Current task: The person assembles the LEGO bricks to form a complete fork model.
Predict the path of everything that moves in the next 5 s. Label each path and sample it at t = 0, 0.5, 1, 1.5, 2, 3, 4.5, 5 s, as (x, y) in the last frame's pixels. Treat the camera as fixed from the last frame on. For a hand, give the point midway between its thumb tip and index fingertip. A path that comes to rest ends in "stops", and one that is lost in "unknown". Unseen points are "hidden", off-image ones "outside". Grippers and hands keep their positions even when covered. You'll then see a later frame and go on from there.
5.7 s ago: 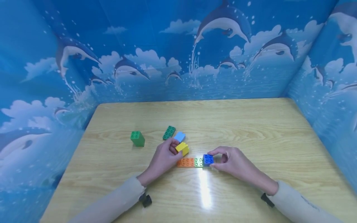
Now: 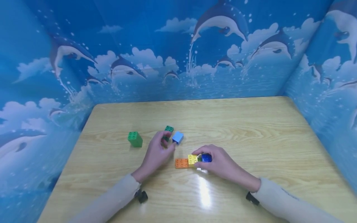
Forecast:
light blue square brick: (178, 138) (178, 137) (177, 139) (178, 144) (179, 147) (175, 148) (179, 161) (179, 161)
left hand: (173, 140) (177, 136) (180, 137) (181, 142) (178, 147) (174, 148) (178, 163) (178, 163)

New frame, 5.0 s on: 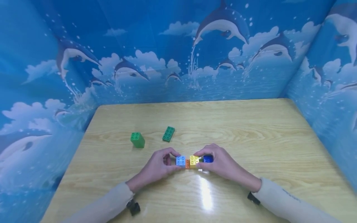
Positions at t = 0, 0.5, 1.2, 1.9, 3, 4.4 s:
dark green flat plate: (168, 134) (168, 134) (168, 134) (168, 134) (172, 135) (189, 138)
left hand: (180, 164) (176, 163) (165, 144) (166, 137) (168, 138) (183, 139)

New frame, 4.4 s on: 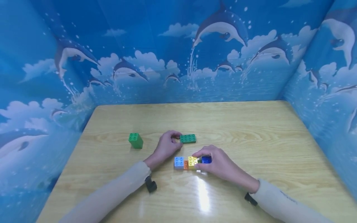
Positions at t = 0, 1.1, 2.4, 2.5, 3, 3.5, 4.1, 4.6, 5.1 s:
yellow square brick: (192, 162) (192, 162) (193, 162) (193, 162) (193, 158) (192, 151) (191, 139) (190, 134) (191, 134)
light blue square brick: (179, 163) (179, 163) (179, 162) (179, 162) (179, 158) (178, 151) (178, 139) (178, 135) (178, 134)
dark blue square brick: (206, 160) (206, 160) (207, 163) (206, 162) (206, 158) (206, 150) (204, 138) (203, 133) (203, 133)
orange flat plate: (186, 165) (186, 165) (186, 164) (186, 165) (186, 161) (185, 154) (185, 142) (184, 138) (185, 137)
light green flat plate: (200, 161) (200, 161) (199, 164) (200, 165) (199, 161) (199, 154) (198, 142) (197, 138) (197, 137)
left hand: (181, 140) (179, 141) (180, 165) (180, 164) (180, 161) (179, 154) (177, 141) (177, 137) (177, 136)
right hand: (193, 162) (193, 161) (206, 165) (205, 165) (206, 160) (205, 152) (204, 139) (203, 135) (203, 135)

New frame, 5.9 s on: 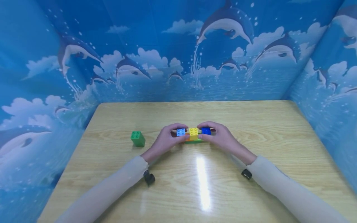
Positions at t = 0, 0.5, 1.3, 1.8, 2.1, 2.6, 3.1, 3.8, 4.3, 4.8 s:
left hand: (188, 132) (190, 132) (190, 133) (190, 133) (190, 133) (187, 132) (177, 134) (160, 147) (146, 149) (134, 145)

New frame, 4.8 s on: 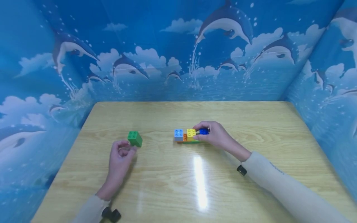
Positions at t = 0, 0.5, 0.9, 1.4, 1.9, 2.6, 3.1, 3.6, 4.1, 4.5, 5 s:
tall green brick: (135, 139) (135, 139) (135, 139) (140, 140) (147, 142) (165, 148) (176, 150) (188, 153) (195, 155) stops
left hand: (131, 145) (133, 138) (135, 137) (138, 140) (145, 142) (163, 146) (174, 149) (188, 152) (194, 155) (193, 156) (179, 151)

